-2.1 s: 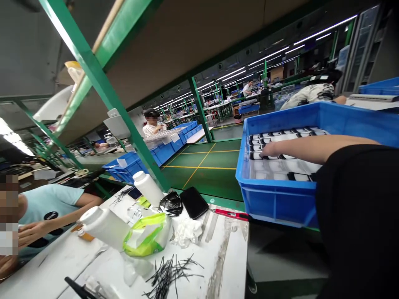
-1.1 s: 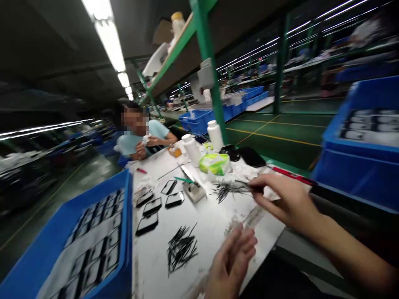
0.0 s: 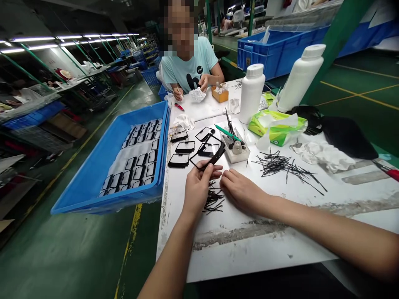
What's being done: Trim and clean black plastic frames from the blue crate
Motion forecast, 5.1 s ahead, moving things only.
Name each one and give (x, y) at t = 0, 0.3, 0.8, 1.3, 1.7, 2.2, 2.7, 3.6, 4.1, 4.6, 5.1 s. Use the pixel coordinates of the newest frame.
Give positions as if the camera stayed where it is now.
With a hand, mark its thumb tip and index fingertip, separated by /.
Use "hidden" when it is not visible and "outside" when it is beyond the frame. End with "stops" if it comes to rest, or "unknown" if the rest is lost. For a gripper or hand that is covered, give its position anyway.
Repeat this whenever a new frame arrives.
black plastic frame with clear window: (208, 154) (206, 154) (225, 164) (223, 164) (224, 170) (223, 173) (223, 176) (212, 177) (249, 194) (253, 167) (248, 174)
thin black strip: hidden (229, 183) (246, 174) (237, 177) (236, 178) (236, 179) (235, 177) (223, 174) hidden hidden hidden
left hand: (214, 164)/(214, 164) (213, 166)/(213, 164) (228, 179)/(229, 175) (232, 181)/(231, 176) (237, 183)/(235, 179) (235, 183)/(233, 186) (234, 183)/(234, 182) (227, 182)/(224, 182) (248, 212)/(240, 214) (233, 189)/(228, 182) (232, 193)/(239, 192)
right hand: (226, 184)/(225, 188) (238, 185)/(229, 184) (255, 168)/(255, 162) (252, 176)/(247, 174) (250, 176)/(246, 175) (249, 176)/(247, 174) (249, 172)/(250, 174) (243, 188)/(231, 168) (280, 195)/(226, 162) (261, 179)/(250, 141) (253, 187)/(251, 148)

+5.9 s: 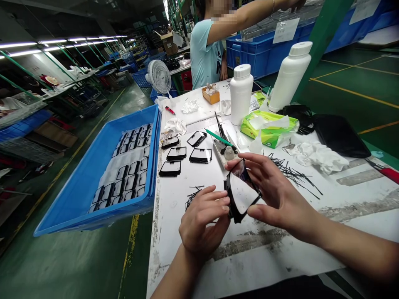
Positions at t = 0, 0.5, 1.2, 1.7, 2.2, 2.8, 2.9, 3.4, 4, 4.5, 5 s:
black plastic frame with clear window: (242, 191) (243, 192) (242, 192) (240, 190) (239, 190) (242, 192) (241, 193) (217, 180) (246, 202) (256, 210) (257, 212)
small translucent squeeze bottle: (256, 145) (256, 145) (256, 145) (256, 145) (256, 145) (256, 145) (256, 145) (256, 145) (255, 146) (280, 174) (275, 174)
left hand: (227, 211)/(227, 214) (225, 212)/(223, 218) (229, 213)/(229, 218) (228, 210)/(229, 213) (228, 210)/(230, 212) (230, 214)/(231, 220) (230, 215)/(230, 220) (206, 188)/(198, 184) (229, 197)/(223, 193) (238, 203)/(234, 200) (239, 204)/(235, 201)
right hand: (244, 207)/(242, 160) (245, 208)/(243, 160) (248, 203)/(239, 161) (244, 196)/(238, 165) (244, 193)/(236, 166) (249, 200)/(239, 166) (248, 199)/(239, 166) (254, 149)/(266, 127) (257, 146)/(265, 135) (262, 168)/(259, 180) (256, 168)/(254, 180)

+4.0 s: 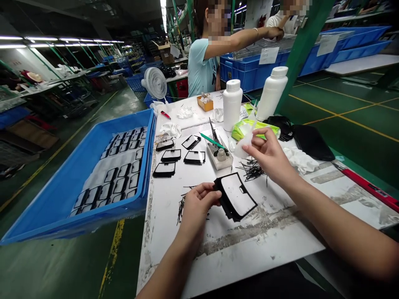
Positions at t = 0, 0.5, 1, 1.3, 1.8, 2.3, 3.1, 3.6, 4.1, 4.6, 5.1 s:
black plastic frame with clear window: (236, 197) (245, 203) (245, 204) (245, 204) (245, 204) (245, 204) (247, 204) (246, 204) (246, 204) (244, 202) (232, 195)
small translucent squeeze bottle: (244, 147) (263, 168) (258, 169) (258, 169) (258, 169) (259, 169) (262, 172) (261, 172) (262, 172) (267, 165) (248, 148)
left hand: (221, 192)/(216, 189) (229, 197)/(225, 195) (230, 198)/(226, 197) (230, 197)/(226, 197) (230, 198)/(225, 197) (230, 197)/(225, 197) (230, 198)/(228, 197) (230, 197)/(227, 196) (230, 198)/(226, 195) (228, 197)/(225, 195) (218, 191)/(219, 189)
right hand: (245, 147)/(252, 138) (249, 163)/(246, 175) (244, 163)/(243, 175) (244, 163)/(243, 176) (243, 164)/(242, 176) (243, 165)/(242, 177) (245, 166)/(247, 181) (244, 166)/(246, 182) (246, 166)/(247, 182) (252, 158)/(250, 171) (244, 149)/(243, 146)

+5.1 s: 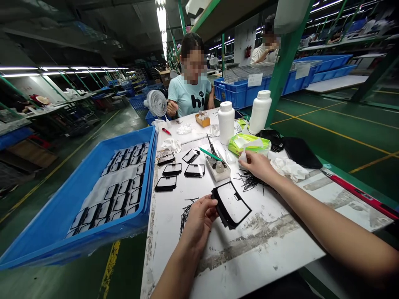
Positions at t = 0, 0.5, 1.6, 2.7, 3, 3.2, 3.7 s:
thin needle-like tool: hidden (217, 164) (224, 180) (224, 188) stops
right hand: (241, 160)/(240, 157) (222, 166)/(222, 160) (231, 163)/(238, 165) (227, 169)/(235, 172) stops

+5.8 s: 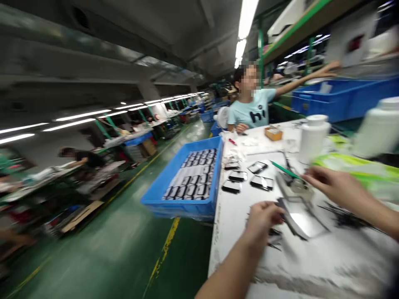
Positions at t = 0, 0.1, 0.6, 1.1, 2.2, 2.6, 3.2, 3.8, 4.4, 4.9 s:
black plastic frame with clear window: (302, 218) (295, 213) (287, 198) (315, 201) (278, 180) (280, 180) (284, 182) (299, 191) (297, 188) (298, 188)
thin black strip: hidden hidden hidden hidden hidden hidden (325, 202) (317, 206) (304, 206) (304, 204)
left hand: (282, 213)/(279, 209) (280, 207)/(276, 204) (280, 207)/(280, 204) (296, 220)/(302, 209) (267, 189)/(267, 192) (268, 190)/(268, 193) (277, 192)/(274, 195) (300, 207)/(297, 206) (298, 206)/(292, 204) (298, 206)/(293, 204)
right hand: (298, 177)/(308, 181) (298, 176)/(312, 181) (309, 197)/(292, 190) (329, 210)/(302, 181) (317, 224)/(314, 226) (344, 221)/(338, 221) (341, 216)/(346, 223) (329, 197)/(324, 194) (320, 210)/(312, 207) (324, 208)/(316, 206)

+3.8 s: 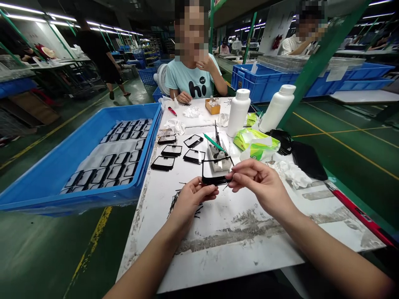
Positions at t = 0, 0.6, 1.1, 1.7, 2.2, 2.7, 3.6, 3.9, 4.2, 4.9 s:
black plastic frame with clear window: (218, 170) (215, 169) (216, 168) (218, 168) (221, 172) (225, 176) (235, 189) (233, 191) (233, 191) (230, 185)
thin black strip: (226, 185) (218, 186) (218, 183) (220, 182) hidden hidden hidden hidden hidden hidden
left hand: (216, 186)/(214, 184) (213, 186)/(210, 184) (213, 186)/(210, 185) (213, 184)/(210, 188) (212, 184)/(207, 189) (215, 190)/(213, 193) (210, 195)/(209, 191) (212, 201)/(217, 202) (212, 200)/(217, 204) (212, 200)/(222, 199)
right hand: (236, 176)/(233, 173) (229, 188)/(223, 186) (232, 185)/(226, 185) (231, 183)/(228, 180) (236, 175)/(238, 162) (238, 189)/(225, 164) (250, 199)/(226, 161) (247, 202)/(224, 163) (245, 202)/(225, 164) (241, 183)/(224, 164)

